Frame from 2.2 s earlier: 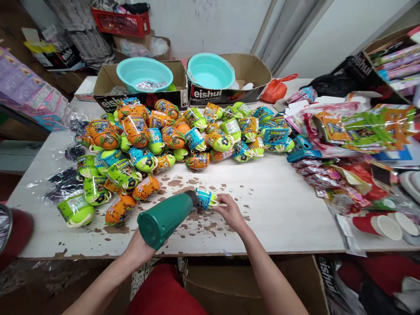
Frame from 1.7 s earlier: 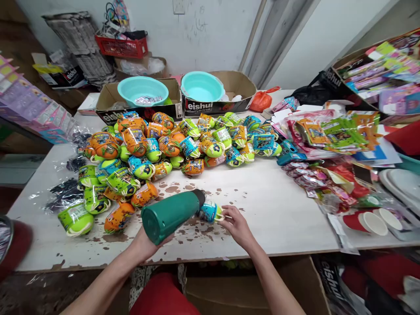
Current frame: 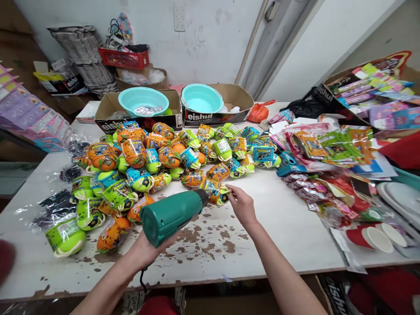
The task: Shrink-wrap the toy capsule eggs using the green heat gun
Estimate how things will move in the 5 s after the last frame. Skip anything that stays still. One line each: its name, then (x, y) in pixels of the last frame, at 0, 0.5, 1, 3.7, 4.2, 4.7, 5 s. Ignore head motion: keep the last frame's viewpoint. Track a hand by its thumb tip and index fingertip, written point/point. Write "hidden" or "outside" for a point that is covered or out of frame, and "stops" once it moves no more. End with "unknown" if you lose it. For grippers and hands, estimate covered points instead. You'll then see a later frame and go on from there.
green heat gun: (172, 215) (168, 214) (184, 239) hidden (183, 233) (188, 240) (175, 206)
green egg with orange sleeve: (216, 192) (223, 212) (230, 213) hidden hidden hidden hidden
green egg with blue sleeve: (189, 157) (189, 157) (189, 157) (215, 189) (229, 212) (235, 213) (243, 277)
left hand: (176, 232)/(174, 231) (175, 239)/(174, 239) (192, 266)/(185, 269) unknown
right hand: (230, 192)/(225, 185) (239, 205)/(235, 200) (236, 223)/(237, 217) (218, 201)/(218, 199) (246, 214)/(241, 210) (250, 220)/(251, 216) (257, 268)/(253, 267)

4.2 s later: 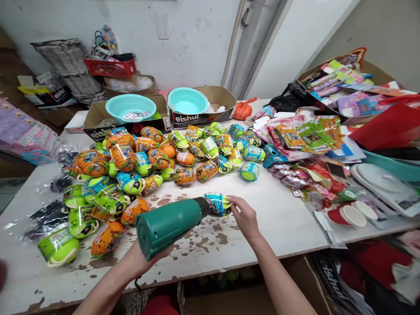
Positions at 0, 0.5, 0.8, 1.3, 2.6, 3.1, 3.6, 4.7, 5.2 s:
green heat gun: (171, 225) (176, 231) (163, 202) (187, 167) (175, 193) (166, 210) hidden (181, 173) (176, 185)
green egg with blue sleeve: (217, 204) (226, 205) (233, 260) hidden hidden hidden hidden hidden hidden
orange capsule egg: (207, 171) (207, 171) (207, 171) (207, 171) (209, 178) (217, 186) (206, 210) hidden hidden
green egg with green sleeve: (209, 148) (209, 148) (209, 148) (209, 148) (209, 148) (209, 148) (209, 148) (209, 148) (207, 174)
left hand: (174, 243)/(171, 240) (178, 253)/(173, 258) (173, 218)/(169, 225) (195, 183)/(194, 179) (182, 207)/(179, 211) (173, 224)/(171, 229) unknown
right hand: (231, 204)/(227, 200) (236, 209)/(237, 205) (243, 252)/(241, 252) (212, 197)/(219, 192) (214, 187)/(215, 184) (215, 198)/(216, 198) (218, 205)/(214, 201) (216, 202)/(219, 197) (212, 182)/(215, 183)

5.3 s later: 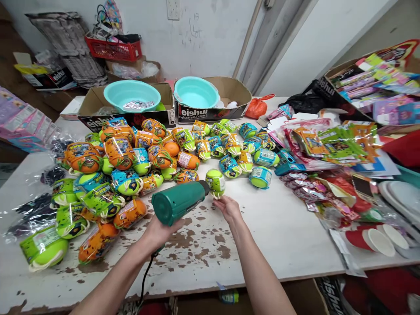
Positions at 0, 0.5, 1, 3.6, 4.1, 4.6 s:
green heat gun: (178, 201) (168, 236) (154, 245) hidden (97, 303) (88, 287)
green egg with green sleeve: (215, 182) (225, 210) (218, 243) hidden hidden hidden
orange capsule egg: (98, 243) (98, 243) (98, 243) (134, 245) (160, 238) (163, 243)
left hand: (184, 219)/(180, 221) (171, 260)/(167, 260) (155, 277)/(154, 276) unknown
right hand: (218, 195)/(221, 195) (223, 220)/(222, 217) (229, 236)/(227, 228) (138, 256)/(155, 229) (175, 249)/(177, 235) (183, 241)/(176, 231)

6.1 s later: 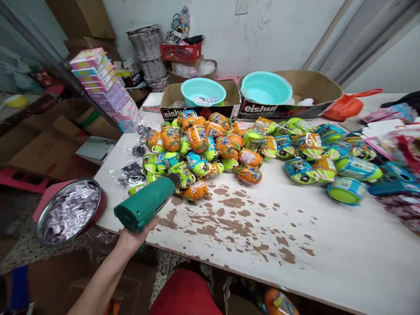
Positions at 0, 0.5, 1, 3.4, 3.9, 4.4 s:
green heat gun: (146, 203) (143, 208) (141, 213) (161, 190) (165, 181) hidden
green egg with green sleeve: (182, 173) (182, 174) (196, 188) hidden hidden hidden

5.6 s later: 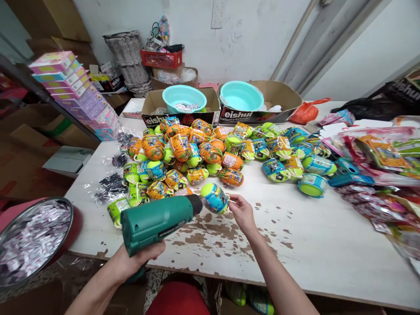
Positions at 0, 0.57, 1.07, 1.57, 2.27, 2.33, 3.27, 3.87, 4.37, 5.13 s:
green heat gun: (159, 222) (166, 222) (149, 223) (150, 215) (135, 216) (143, 218) (156, 214) (163, 218) (178, 202) (179, 158)
green egg with blue sleeve: (215, 198) (215, 211) (224, 239) (258, 299) hidden hidden hidden hidden hidden hidden
orange capsule egg: (184, 192) (184, 192) (184, 192) (184, 192) (187, 193) (191, 193) (198, 202) (221, 204) (231, 215) hidden
left hand: (165, 240)/(163, 244) (167, 245)/(165, 250) (158, 243)/(155, 249) (156, 231)/(152, 232) (145, 230)/(142, 234) (149, 233)/(146, 238) (159, 233)/(155, 235) (167, 241)/(168, 239) (186, 220)/(183, 225) (190, 173)/(187, 174)
right hand: (225, 201)/(226, 196) (229, 208)/(227, 204) (238, 248)/(239, 243) (265, 292)/(266, 283) (181, 200)/(197, 190) (188, 202)/(204, 190) (216, 203)/(209, 196) (230, 210)/(228, 202) (243, 229)/(241, 221) (227, 164)/(227, 154)

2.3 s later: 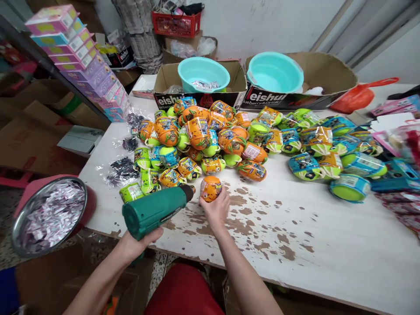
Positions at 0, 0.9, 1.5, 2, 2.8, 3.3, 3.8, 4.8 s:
green heat gun: (156, 210) (171, 209) (179, 214) (195, 197) (198, 147) (196, 168) (195, 197) (196, 209)
orange capsule egg: (211, 189) (221, 201) (245, 205) (258, 219) hidden hidden hidden hidden
orange capsule egg: (232, 142) (232, 142) (232, 142) (232, 142) (232, 142) (244, 151) (243, 170) (248, 200)
left hand: (162, 228)/(159, 231) (174, 230)/(169, 231) (184, 241)/(183, 237) (204, 219)/(200, 223) (211, 165)/(206, 166) (206, 186)/(200, 192) (204, 221)/(196, 222) (204, 237)/(199, 241)
right hand: (202, 195)/(220, 184) (235, 200)/(227, 192) (249, 208)/(247, 199) (265, 231)/(262, 221) (252, 157)/(253, 146) (254, 157)/(253, 152) (257, 178)/(256, 172) (264, 207)/(263, 201)

